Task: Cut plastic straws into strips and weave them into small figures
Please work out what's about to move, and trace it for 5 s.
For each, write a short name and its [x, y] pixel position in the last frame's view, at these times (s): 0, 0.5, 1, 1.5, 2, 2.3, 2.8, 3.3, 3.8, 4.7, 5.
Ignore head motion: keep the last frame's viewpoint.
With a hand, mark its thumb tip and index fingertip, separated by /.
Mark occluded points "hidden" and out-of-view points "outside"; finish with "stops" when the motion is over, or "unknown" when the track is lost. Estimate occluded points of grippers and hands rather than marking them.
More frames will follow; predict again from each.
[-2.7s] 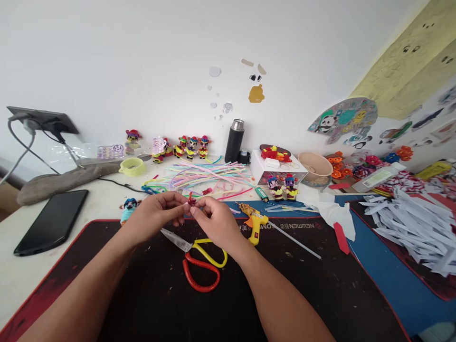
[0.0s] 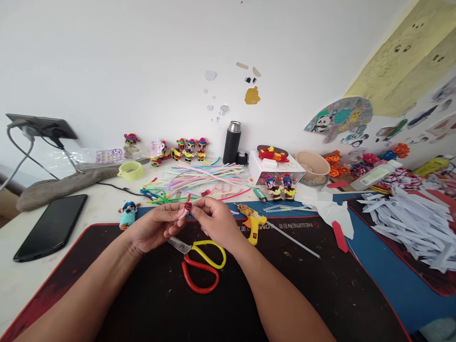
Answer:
left hand: [187, 213]/[183, 216] [184, 215]/[182, 218] [186, 215]/[186, 217] [191, 210]/[191, 208] [193, 206]/[191, 202] [190, 204]/[189, 203] [192, 204]/[191, 200] [192, 202]/[190, 207] [193, 205]/[186, 212] [188, 203]/[185, 204] [187, 205]/[184, 208]
right hand: [189, 207]/[189, 211] [186, 210]/[190, 211] [185, 213]/[182, 209] [190, 208]/[187, 207] [192, 205]/[193, 206] [189, 208]/[192, 208] [186, 213]/[186, 217] [184, 217]/[189, 223] [181, 220]/[186, 225] [187, 212]/[186, 217] [185, 213]/[184, 218]

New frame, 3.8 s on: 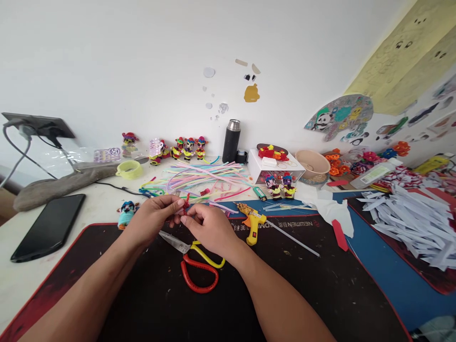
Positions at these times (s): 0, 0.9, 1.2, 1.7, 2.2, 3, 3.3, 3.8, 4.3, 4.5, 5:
left hand: [192, 205]/[185, 211] [186, 202]/[184, 203] [185, 205]/[183, 207] [181, 206]/[180, 209] [183, 210]/[185, 207] [181, 210]/[181, 206] [182, 211]/[182, 209] [184, 213]/[186, 208] [184, 202]/[186, 210] [191, 214]/[189, 212] [192, 207]/[185, 215]
right hand: [180, 219]/[185, 224] [185, 212]/[185, 217] [184, 213]/[183, 218] [184, 211]/[183, 216] [183, 212]/[182, 218] [184, 211]/[183, 217] [183, 212]/[184, 219] [184, 212]/[183, 210] [186, 208]/[191, 211] stops

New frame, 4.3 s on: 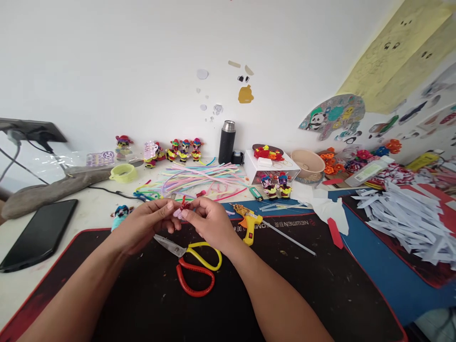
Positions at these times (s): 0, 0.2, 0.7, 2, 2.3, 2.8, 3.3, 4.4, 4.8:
small red and pink woven straw figure: [180, 210] [183, 208] [184, 206] [182, 205] [181, 206] [179, 209] [179, 216] [181, 198] [181, 199]
left hand: [178, 206]/[181, 213] [186, 217]/[184, 215] [187, 210]/[180, 219] [184, 212]/[177, 217] [181, 210]/[175, 216] [180, 212]/[174, 220] [181, 220]/[174, 227] [188, 206]/[180, 216] [184, 202]/[176, 214]
right hand: [180, 211]/[186, 214] [183, 211]/[188, 214] [184, 212]/[186, 215] [184, 211]/[186, 214] [184, 211]/[185, 214] [181, 210]/[183, 215] [179, 214]/[180, 213] [177, 201]/[184, 204] [180, 203]/[185, 208]

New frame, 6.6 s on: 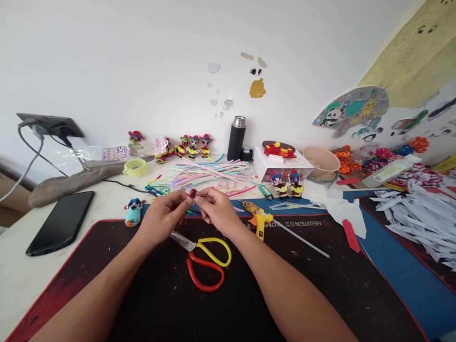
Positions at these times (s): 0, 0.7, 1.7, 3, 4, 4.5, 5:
left hand: [196, 200]/[190, 210] [196, 199]/[191, 210] [199, 202]/[190, 213] [192, 197]/[190, 198] [191, 197]/[184, 202] [195, 201]/[190, 206] [193, 203]/[189, 207]
right hand: [193, 197]/[196, 200] [192, 198]/[196, 201] [194, 199]/[197, 200] [189, 199]/[194, 204] [188, 202]/[190, 208] [192, 198]/[195, 200] [190, 199]/[194, 200]

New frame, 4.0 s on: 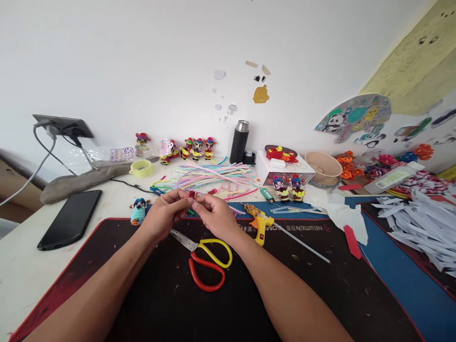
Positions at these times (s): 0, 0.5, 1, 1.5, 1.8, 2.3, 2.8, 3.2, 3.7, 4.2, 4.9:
left hand: [195, 198]/[187, 203] [198, 203]/[193, 207] [196, 205]/[192, 209] [199, 206]/[192, 209] [198, 207]/[193, 211] [197, 207]/[194, 212] [198, 199]/[193, 204] [200, 199]/[196, 206] [198, 199]/[193, 205] [199, 199]/[198, 201] [198, 203]/[198, 200]
right hand: [191, 203]/[193, 209] [196, 200]/[198, 202] [194, 200]/[197, 202] [195, 201]/[198, 204] [193, 201]/[200, 206] [195, 201]/[202, 206] [197, 195]/[200, 203] [197, 197]/[201, 203] [193, 202]/[198, 207] [195, 199]/[200, 205] [195, 197]/[200, 205]

